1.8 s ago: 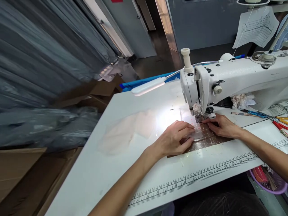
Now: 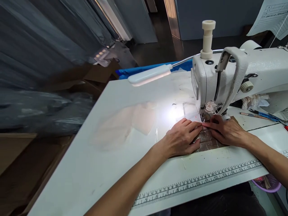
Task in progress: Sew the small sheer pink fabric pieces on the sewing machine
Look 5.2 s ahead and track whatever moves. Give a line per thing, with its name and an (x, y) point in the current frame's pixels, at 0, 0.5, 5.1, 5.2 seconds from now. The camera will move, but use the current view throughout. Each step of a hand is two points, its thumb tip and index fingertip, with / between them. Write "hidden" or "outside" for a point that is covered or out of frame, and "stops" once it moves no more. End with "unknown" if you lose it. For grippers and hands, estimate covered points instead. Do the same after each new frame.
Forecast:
sheer pink fabric piece: (194, 123) (194, 117) hidden hidden
sheer pink fabric piece: hidden hidden (140, 125) (172, 139)
left hand: (200, 137)/(203, 130) (199, 135)/(203, 125) (138, 126)/(143, 127) (165, 136)/(166, 140)
right hand: (209, 129)/(201, 124) (208, 129)/(203, 123) (218, 130)/(214, 133) unknown

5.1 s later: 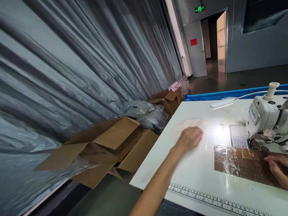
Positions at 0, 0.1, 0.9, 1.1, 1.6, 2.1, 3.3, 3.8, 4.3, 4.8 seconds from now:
sheer pink fabric piece: (199, 133) (220, 152) (251, 158) (250, 157) (249, 158) (256, 160) (244, 157) (244, 158) (244, 158) (247, 159)
left hand: (199, 134)/(200, 135) (215, 147)/(215, 151) (246, 145)/(238, 145) (242, 139)/(234, 142) (236, 135)/(229, 139) (257, 186)/(260, 161) (243, 158)/(234, 142) (242, 158)/(235, 142) (241, 157)/(234, 143) (247, 152)/(245, 151)

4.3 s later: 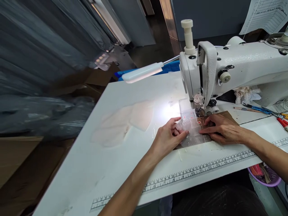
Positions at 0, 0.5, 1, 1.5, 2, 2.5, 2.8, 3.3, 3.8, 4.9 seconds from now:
left hand: (188, 131)/(183, 118) (191, 124)/(192, 123) (194, 120)/(194, 117) (194, 122)/(196, 116) (194, 123)/(197, 116) (195, 123)/(198, 117) (196, 125)/(193, 123) (191, 108)/(191, 110) (191, 139)/(194, 136) (194, 142)/(197, 143)
right hand: (209, 133)/(198, 133) (208, 133)/(197, 134) (204, 126)/(197, 127) (205, 127)/(197, 127) (205, 128)/(197, 128) (204, 127)/(197, 127) (205, 129)/(197, 129) (206, 129)/(197, 129) (207, 122)/(198, 120) (206, 129)/(197, 130)

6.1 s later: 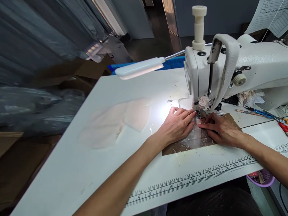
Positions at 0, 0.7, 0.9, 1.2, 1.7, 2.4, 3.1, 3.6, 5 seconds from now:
left hand: (194, 121)/(197, 116) (194, 124)/(198, 117) (195, 123)/(197, 117) (195, 123)/(198, 116) (195, 123)/(197, 117) (197, 128)/(197, 127) (195, 121)/(195, 115) (193, 133)/(196, 132) (197, 137)/(198, 137)
right hand: (205, 130)/(197, 128) (206, 131)/(196, 129) (206, 131)/(196, 128) (205, 130)/(197, 128) (205, 130)/(197, 130) (206, 130)/(197, 129) (211, 121)/(203, 120) (209, 121)/(202, 120) (208, 128)/(197, 125)

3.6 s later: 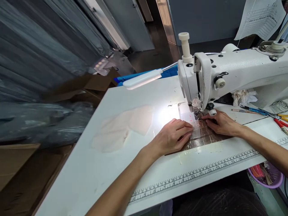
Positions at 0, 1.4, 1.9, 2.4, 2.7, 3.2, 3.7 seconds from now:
sheer pink fabric piece: (191, 127) (191, 128) (191, 128) (189, 124) (189, 122) (188, 120) (186, 113)
left hand: (191, 132)/(194, 132) (195, 136)/(197, 136) (195, 139)/(198, 138) (195, 141)/(196, 136) (194, 138)/(196, 132) (194, 136)/(197, 125) (195, 135)/(195, 122)
right hand: (206, 121)/(200, 121) (205, 128)/(196, 125) (205, 130)/(195, 128) (204, 127)/(196, 125) (202, 127)/(195, 124) (202, 126)/(196, 125) (204, 124)/(198, 123)

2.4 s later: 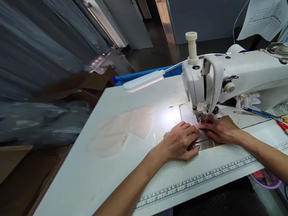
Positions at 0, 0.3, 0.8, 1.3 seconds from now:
sheer pink fabric piece: (191, 127) (191, 125) (190, 123) (188, 116)
left hand: (198, 145)/(199, 139) (197, 142)/(198, 135) (197, 140)/(199, 128) (198, 139)/(197, 125)

